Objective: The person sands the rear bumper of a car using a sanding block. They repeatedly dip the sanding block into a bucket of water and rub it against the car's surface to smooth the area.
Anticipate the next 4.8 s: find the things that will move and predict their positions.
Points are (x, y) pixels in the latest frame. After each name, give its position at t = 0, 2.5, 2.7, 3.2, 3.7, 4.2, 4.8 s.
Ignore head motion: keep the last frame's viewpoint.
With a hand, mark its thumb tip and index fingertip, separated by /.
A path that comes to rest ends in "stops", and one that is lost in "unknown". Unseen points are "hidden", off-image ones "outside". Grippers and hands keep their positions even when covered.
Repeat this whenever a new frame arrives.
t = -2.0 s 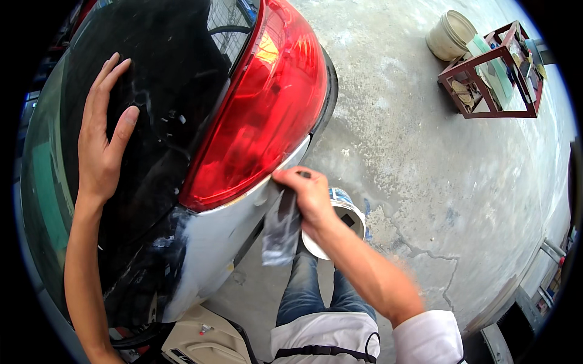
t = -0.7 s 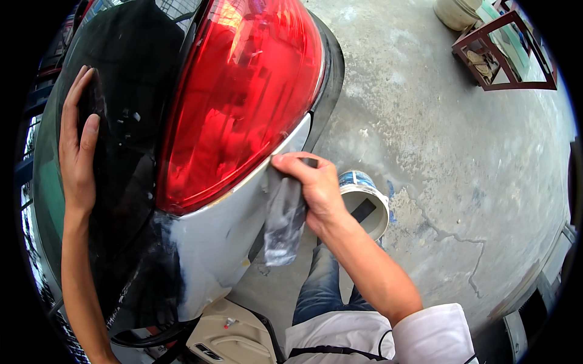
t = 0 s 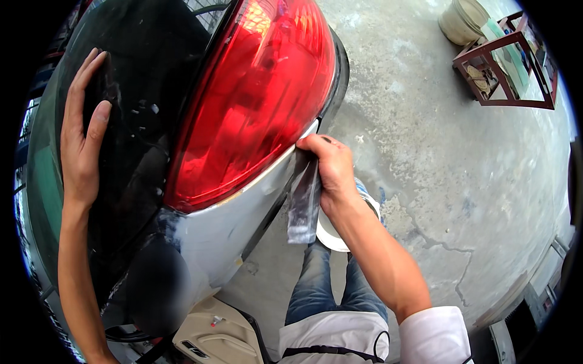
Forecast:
dark gray sandpaper sheet: (304, 195) (314, 241) (319, 245) (288, 269) (229, 221) (229, 222) (238, 222)
left hand: (105, 104)/(101, 56) (325, 252)/(329, 238) (333, 264)/(333, 246) (267, 273)/(263, 265) (139, 154)/(109, 93) (134, 155)/(104, 96) (133, 160)/(105, 98)
right hand: (299, 139)/(298, 145) (319, 245)/(321, 223) (309, 245)/(314, 229) (278, 273)/(270, 260) (236, 217)/(209, 212) (238, 217)/(208, 206) (248, 223)/(210, 211)

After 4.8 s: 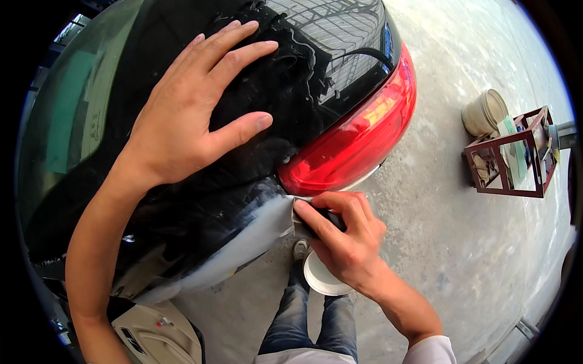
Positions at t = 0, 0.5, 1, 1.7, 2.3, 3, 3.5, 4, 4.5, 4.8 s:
dark gray sandpaper sheet: (312, 221) (307, 218) (301, 218) (344, 212) (325, 262) (319, 260) (317, 254) (326, 256) (318, 254) (304, 259)
right hand: (312, 227)/(298, 202) (310, 225)/(297, 198) (304, 223)/(288, 197) (343, 219)/(337, 197) (312, 207)/(305, 215) (312, 200)/(305, 211) (328, 198)/(322, 207) (329, 198)/(326, 209) (326, 196)/(325, 207) (315, 203)/(312, 213)

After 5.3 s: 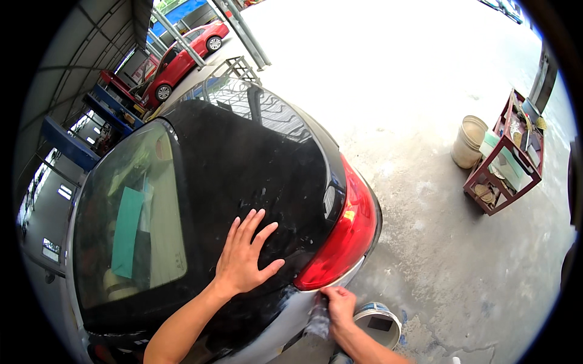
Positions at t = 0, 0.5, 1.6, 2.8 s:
dark gray sandpaper sheet: (319, 315) (321, 314) (319, 321) (309, 322)
left hand: (281, 263)/(274, 226) (278, 262)/(271, 224) (271, 257)/(267, 219) (269, 257)/(265, 217)

